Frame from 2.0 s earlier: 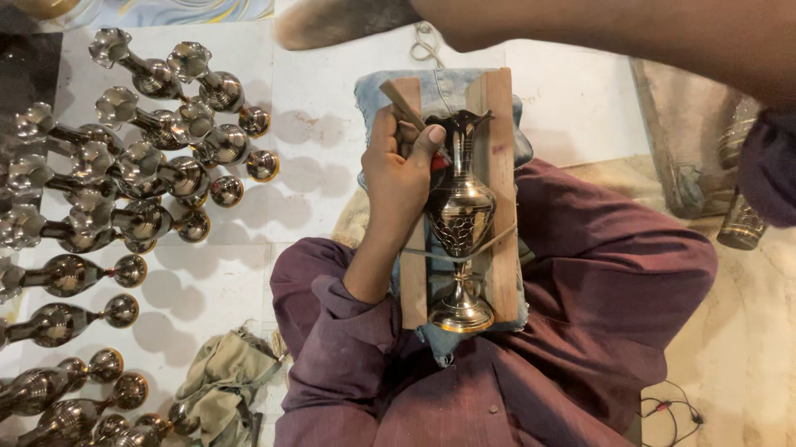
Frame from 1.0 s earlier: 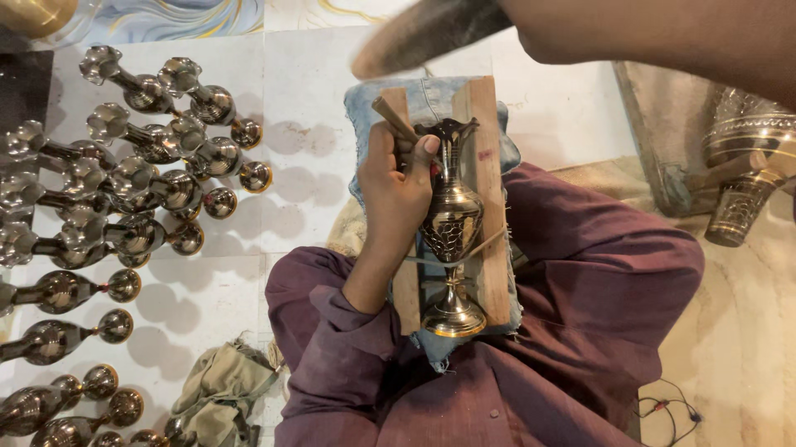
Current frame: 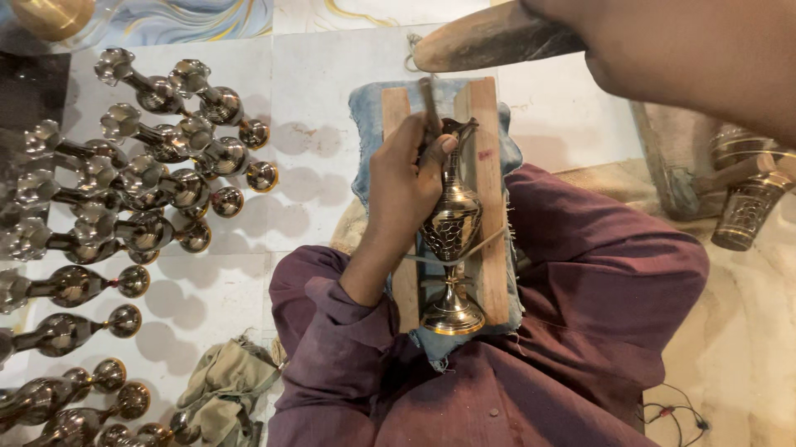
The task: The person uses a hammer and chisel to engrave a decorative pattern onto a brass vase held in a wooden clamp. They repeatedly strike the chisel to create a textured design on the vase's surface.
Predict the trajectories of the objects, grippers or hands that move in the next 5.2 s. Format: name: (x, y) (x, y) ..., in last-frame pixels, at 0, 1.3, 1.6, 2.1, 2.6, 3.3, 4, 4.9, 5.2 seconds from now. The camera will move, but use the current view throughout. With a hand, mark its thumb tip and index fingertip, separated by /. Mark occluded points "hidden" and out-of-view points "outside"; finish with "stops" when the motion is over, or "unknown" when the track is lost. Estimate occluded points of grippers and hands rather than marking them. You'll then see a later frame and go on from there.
wooden mallet stick: (535, 31) (560, 71) (475, 100) (413, 109) (456, 30) (498, 26) (520, 6) (570, 30) (498, 99)
metal chisel: (430, 112) (458, 116) (395, 136) (374, 128) (392, 122) (418, 106) (416, 113) (453, 104) (397, 137)
left hand: (451, 137)/(435, 129) (464, 139)/(452, 128) (422, 142)/(412, 141) (404, 135)/(394, 128) (424, 133)/(409, 137) (442, 131)/(431, 131) (445, 133)/(425, 136) (464, 131)/(449, 122) (430, 139)/(422, 143)
right hand: (584, 63)/(569, 33) (569, 106)/(562, 35) (461, 153)/(461, 92) (430, 143)/(433, 92) (486, 75)/(486, 24) (508, 71)/(510, 28) (539, 59)/(541, 20) (592, 63)/(607, 28) (485, 142)/(491, 98)

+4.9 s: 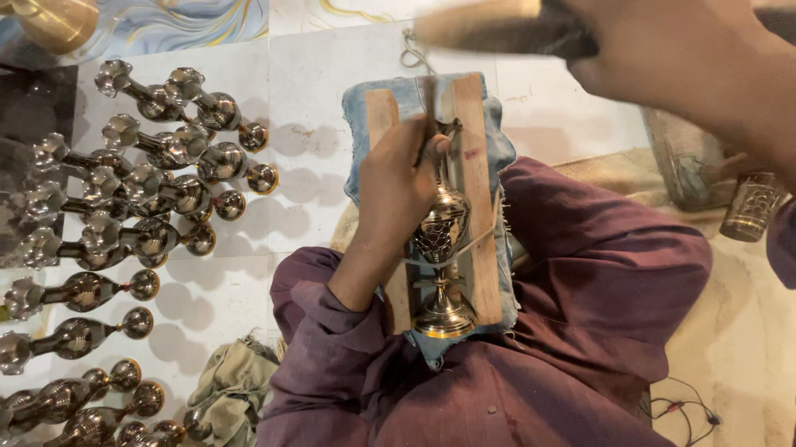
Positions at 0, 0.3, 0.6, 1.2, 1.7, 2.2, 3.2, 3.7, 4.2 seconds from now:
wooden mallet stick: (547, 27) (476, 101) (417, 126) (406, 43) (348, 19) (442, 14) (415, 17) (488, 12) (526, 14)
metal chisel: (429, 109) (373, 145) (363, 153) (364, 134) (364, 129) (388, 114) (374, 131) (408, 113) (402, 122)
left hand: (441, 136)/(426, 128) (407, 146)/(400, 150) (384, 151)/(374, 145) (399, 144)/(381, 129) (400, 140)/(383, 135) (414, 142)/(405, 129) (412, 139)/(394, 148) (431, 141)/(417, 130) (433, 142)/(414, 143)
right hand: (570, 61)/(587, 23) (465, 146)/(470, 100) (429, 143)/(419, 98) (433, 90)/(436, 38) (445, 82)/(447, 35) (465, 66)/(466, 24) (508, 51)/(508, 22) (529, 44)/(526, 19) (554, 36)/(561, 20)

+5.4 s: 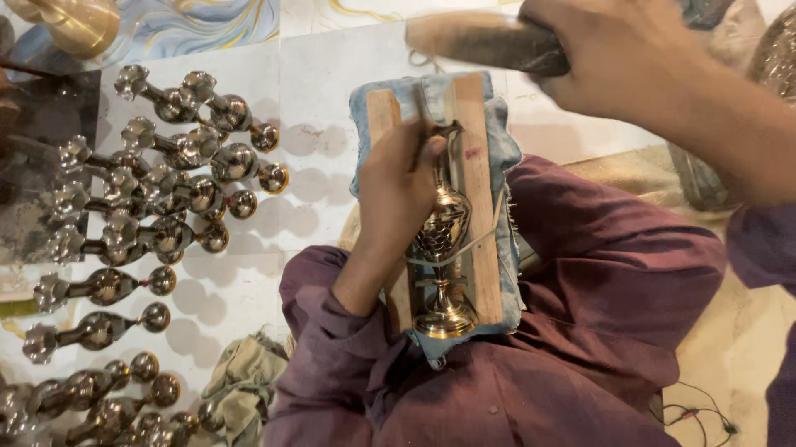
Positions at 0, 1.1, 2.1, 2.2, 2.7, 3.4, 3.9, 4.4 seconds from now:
wooden mallet stick: (529, 47) (453, 51) (498, 23) (502, 7) (505, 15) (543, 16) (563, 38) (465, 104)
metal chisel: (424, 117) (378, 129) (410, 112) (417, 111) (393, 128) (425, 120) (444, 113) (363, 148)
left hand: (434, 139)/(423, 132) (411, 144)/(396, 141) (430, 141)/(416, 131) (432, 142)/(419, 130) (422, 144)/(403, 147) (439, 147)/(424, 140) (450, 142)/(434, 140) (391, 151)/(385, 150)
right hand: (532, 77)/(536, 31) (476, 93)/(485, 41) (534, 36)/(540, 12) (538, 42)/(537, 14) (547, 42)/(553, 18) (556, 47)/(578, 31) (578, 72)/(580, 35) (452, 149)/(456, 100)

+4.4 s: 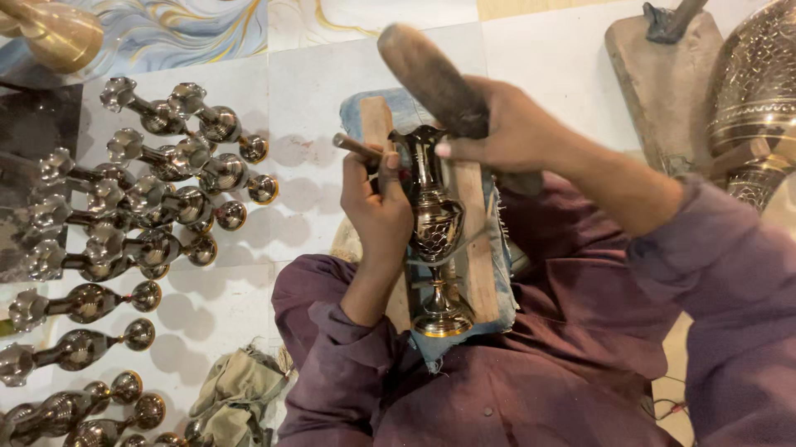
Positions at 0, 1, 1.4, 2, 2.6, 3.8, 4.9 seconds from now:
wooden mallet stick: (460, 107) (445, 30) (391, 28) (503, 7) (469, 24) (487, 73) (428, 106)
metal chisel: (363, 150) (364, 137) (375, 129) (407, 116) (386, 137) (374, 139) (354, 147)
left hand: (391, 153)/(384, 151) (402, 147)/(380, 140) (408, 143)/(391, 143) (427, 149)/(411, 119) (419, 147)/(396, 145) (412, 144)/(400, 133) (383, 151)/(368, 147)
right hand: (448, 150)/(451, 103) (499, 61)/(497, 29) (505, 57)/(499, 29) (526, 54)/(520, 26) (517, 51)/(510, 30) (480, 120)/(480, 69) (417, 147)/(428, 97)

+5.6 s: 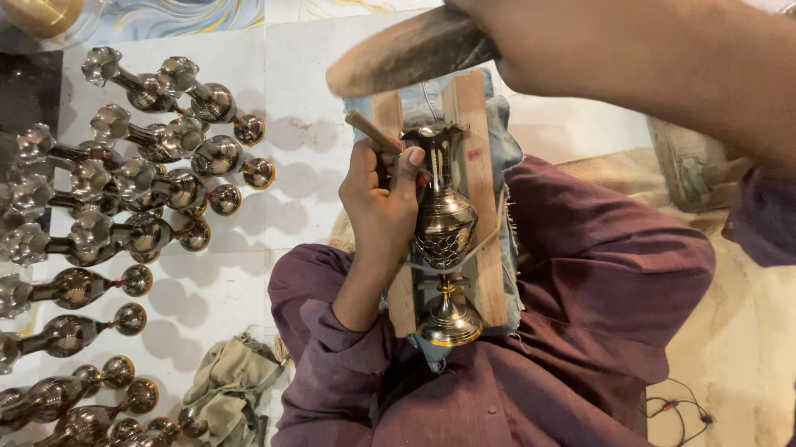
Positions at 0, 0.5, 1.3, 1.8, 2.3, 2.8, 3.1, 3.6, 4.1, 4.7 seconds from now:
wooden mallet stick: (460, 40) (443, 23) (568, 32) (607, 32) (616, 43) (644, 20) (645, 73) (552, 289) (519, 365) (519, 365)
metal chisel: (378, 134) (391, 125) (423, 126) (409, 143) (432, 130) (449, 122) (455, 127) (402, 245) (427, 288) (470, 402)
engraved brass vase: (444, 228) (444, 228) (444, 228) (444, 228) (444, 228) (444, 228) (444, 228) (444, 228) (436, 235) (411, 265)
grey holding strap: (446, 271) (446, 271) (446, 271) (446, 271) (446, 271) (446, 271) (446, 271) (446, 271) (448, 281) (462, 356)
left hand: (417, 148)/(405, 153) (425, 147)/(414, 152) (441, 157)/(432, 144) (439, 156)/(421, 159) (453, 154)/(436, 146) (461, 153)/(447, 147) (454, 150)/(440, 146) (406, 261)/(402, 245) (428, 314)/(423, 295) (445, 427)/(460, 398)
right hand: (501, 67)/(498, 25) (500, 66)/(494, 32) (573, 52)/(562, 24) (562, 41)/(562, 22) (587, 58)/(584, 26) (579, 77)/(575, 31) (586, 103)/(592, 51) (508, 269)/(521, 251) (424, 192)/(465, 144) (400, 337)/(366, 355)

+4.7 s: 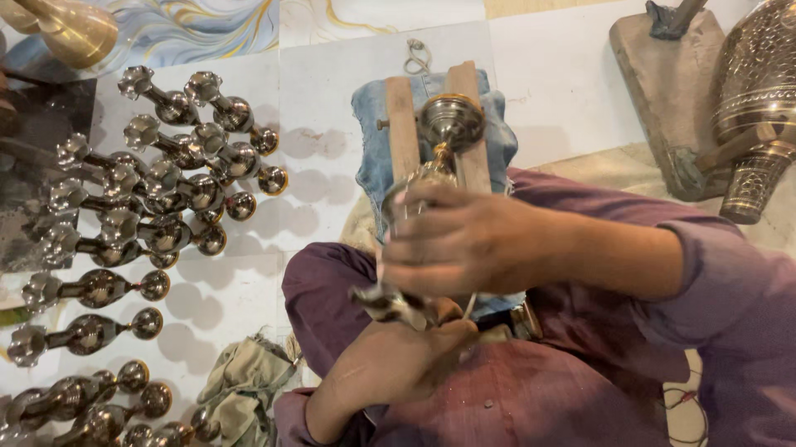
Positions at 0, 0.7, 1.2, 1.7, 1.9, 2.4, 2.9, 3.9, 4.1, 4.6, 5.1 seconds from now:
wooden mallet stick: (525, 319) (525, 319) (525, 319) (525, 319) (525, 319) (562, 303) (604, 227) (643, 197) (637, 195) (631, 215) (634, 201)
metal chisel: (479, 338) (485, 296) (432, 297) (412, 226) (392, 228) (524, 209) (542, 202) (516, 201) (507, 210) (530, 207) (521, 209)
engraved brass vase: (420, 205) (449, 185) stops
grey holding strap: (470, 304) (477, 288) (482, 275) (464, 242) (533, 205) (533, 205) (533, 205) (533, 205) (533, 205) hidden hidden
left hand: (456, 361)/(469, 335) (478, 328)/(468, 307) (453, 295)/(453, 282) (420, 241)/(409, 224) (418, 245)/(405, 226) (507, 241)/(511, 214) (511, 232)/(518, 217) (502, 236)/(498, 227) (503, 238)/(492, 227) (494, 243)/(512, 217) (497, 239)/(501, 223)
right hand: (413, 264)/(383, 268) (485, 255)/(465, 241) (506, 270)/(506, 257) (515, 211)/(528, 191) (520, 243)/(529, 220) (532, 252)/(520, 257) (593, 263)/(597, 206) (627, 218)/(630, 157) (634, 215)/(639, 161) (619, 234)/(615, 176) (629, 218)/(637, 165)

